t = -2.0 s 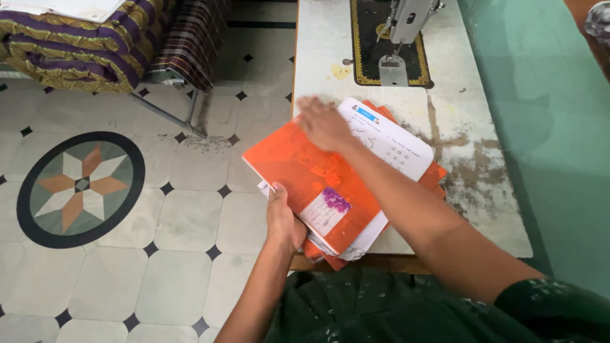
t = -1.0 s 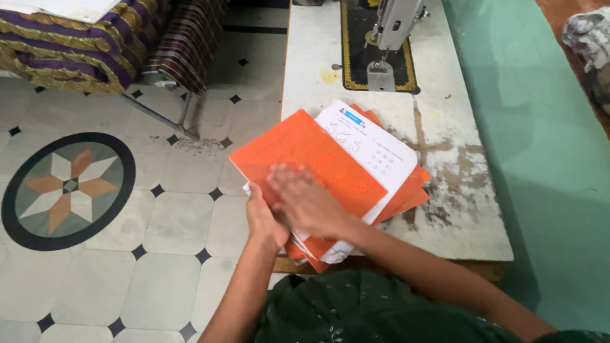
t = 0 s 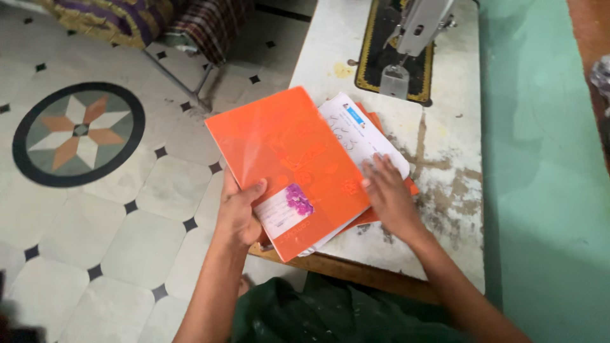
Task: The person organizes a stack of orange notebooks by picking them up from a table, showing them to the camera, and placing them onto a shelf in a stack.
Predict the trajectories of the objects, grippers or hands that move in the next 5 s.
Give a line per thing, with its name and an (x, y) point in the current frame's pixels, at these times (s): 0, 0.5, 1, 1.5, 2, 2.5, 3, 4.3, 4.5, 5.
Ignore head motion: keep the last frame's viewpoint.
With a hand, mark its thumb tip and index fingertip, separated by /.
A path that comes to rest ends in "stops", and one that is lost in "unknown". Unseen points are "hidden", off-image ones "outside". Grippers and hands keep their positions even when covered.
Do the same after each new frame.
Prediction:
orange notebook with purple flower label: (289, 171) (242, 226) outside outside outside hidden hidden hidden hidden hidden
left hand: (264, 184)/(248, 153) (187, 285)/(163, 240) outside unknown
right hand: (359, 187)/(362, 161) (329, 236)/(312, 204) outside/(155, 332) outside unknown

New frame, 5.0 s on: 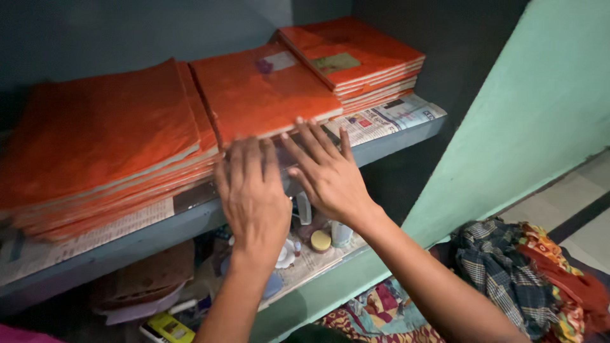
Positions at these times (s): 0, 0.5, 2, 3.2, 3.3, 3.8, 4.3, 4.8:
orange notebook with purple flower label: (264, 91) (259, 84) (280, 99) (280, 99) (280, 99) hidden hidden hidden
left hand: (272, 172)/(264, 140) (284, 158)/(266, 129) (210, 218)/(177, 200) (371, 257)/(433, 264) (401, 271)/(460, 276) outside unknown
right hand: (292, 171)/(287, 135) (285, 159)/(279, 125) (228, 230)/(221, 195) (442, 283)/(456, 246) (499, 327)/(526, 294) outside unknown

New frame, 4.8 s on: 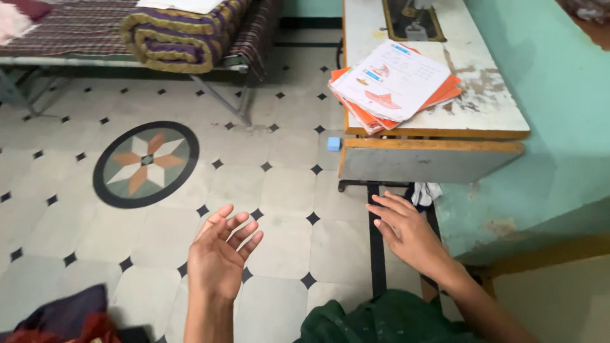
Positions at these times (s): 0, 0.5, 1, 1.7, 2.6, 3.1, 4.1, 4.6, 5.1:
white workbook with boat drawings: (391, 81) (391, 81) (388, 82) (384, 101) (391, 101) (389, 103) (391, 99) (383, 90) (383, 65)
left hand: (220, 221)/(231, 206) (315, 124)/(323, 119) (352, 70)/(346, 64) (356, 87)/(358, 71) (357, 106)/(348, 94) (359, 103)/(351, 90) (356, 103)/(348, 90) (352, 102)/(345, 92) (366, 70)/(348, 60)
right hand: (377, 222)/(370, 206) (418, 187)/(414, 172) (418, 106)/(426, 83) (393, 112)/(395, 100) (410, 95)/(418, 76) (386, 89)/(385, 75) (371, 112)/(372, 97) (367, 146)/(367, 120) (425, 95)/(409, 71)

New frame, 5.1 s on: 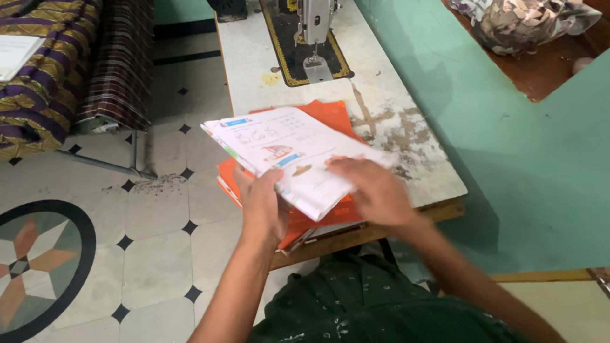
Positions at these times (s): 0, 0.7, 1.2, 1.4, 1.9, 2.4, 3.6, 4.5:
white workbook with boat drawings: (295, 159) (339, 178) (332, 176) (329, 176) (331, 179) (330, 174) (302, 160) (301, 155)
left hand: (276, 174)/(251, 155) (312, 196)/(315, 182) (302, 193)/(302, 184) (301, 194)/(300, 183) (301, 196)/(300, 185) (300, 196)/(298, 184) (291, 189)/(286, 182) (286, 187)/(278, 177)
right hand: (356, 189)/(329, 164) (316, 126)/(314, 94) (350, 141)/(357, 122) (324, 132)/(331, 112) (341, 121)/(352, 103) (335, 124)/(340, 115) (348, 167)/(346, 149) (383, 154)/(390, 137)

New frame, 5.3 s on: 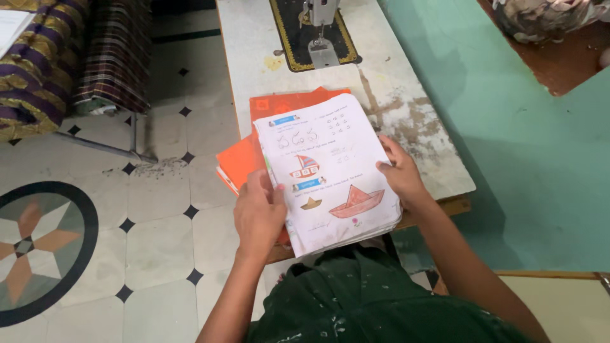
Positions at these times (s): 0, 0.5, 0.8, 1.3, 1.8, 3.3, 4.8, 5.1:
left hand: (276, 188)/(265, 173) (289, 201)/(266, 176) (290, 202)/(259, 177) (287, 196)/(260, 180) (300, 228)/(282, 188) unknown
right hand: (376, 164)/(379, 137) (338, 180)/(334, 157) (313, 171)/(313, 156) (345, 154)/(352, 130) (346, 160)/(349, 137) outside unknown

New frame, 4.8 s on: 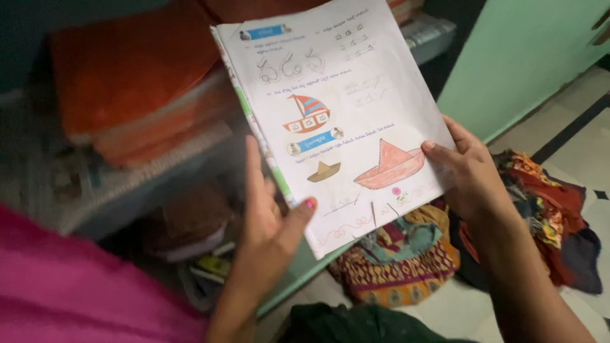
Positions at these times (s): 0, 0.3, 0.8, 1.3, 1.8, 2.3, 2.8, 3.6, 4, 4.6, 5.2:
white workbook with boat drawings: (334, 114) (326, 63) (303, 39) (294, 14) (273, 3) (274, 0) outside outside outside hidden hidden
left hand: (316, 201)/(258, 136) (341, 197)/(286, 94) (287, 113)/(288, 80) (278, 79)/(273, 53) (278, 63)/(256, 45) (283, 58)/(261, 41) (287, 66)/(279, 41) (287, 59)/(275, 40) (273, 60)/(273, 38) outside outside
right hand: (423, 140)/(418, 114) (409, 87)/(406, 65) (380, 48)/(371, 27) (336, 70)/(307, 45) (316, 57)/(291, 36) (317, 58)/(290, 33) (315, 60)/(283, 34) (310, 95)/(317, 50) (411, 144)/(432, 107) outside unknown

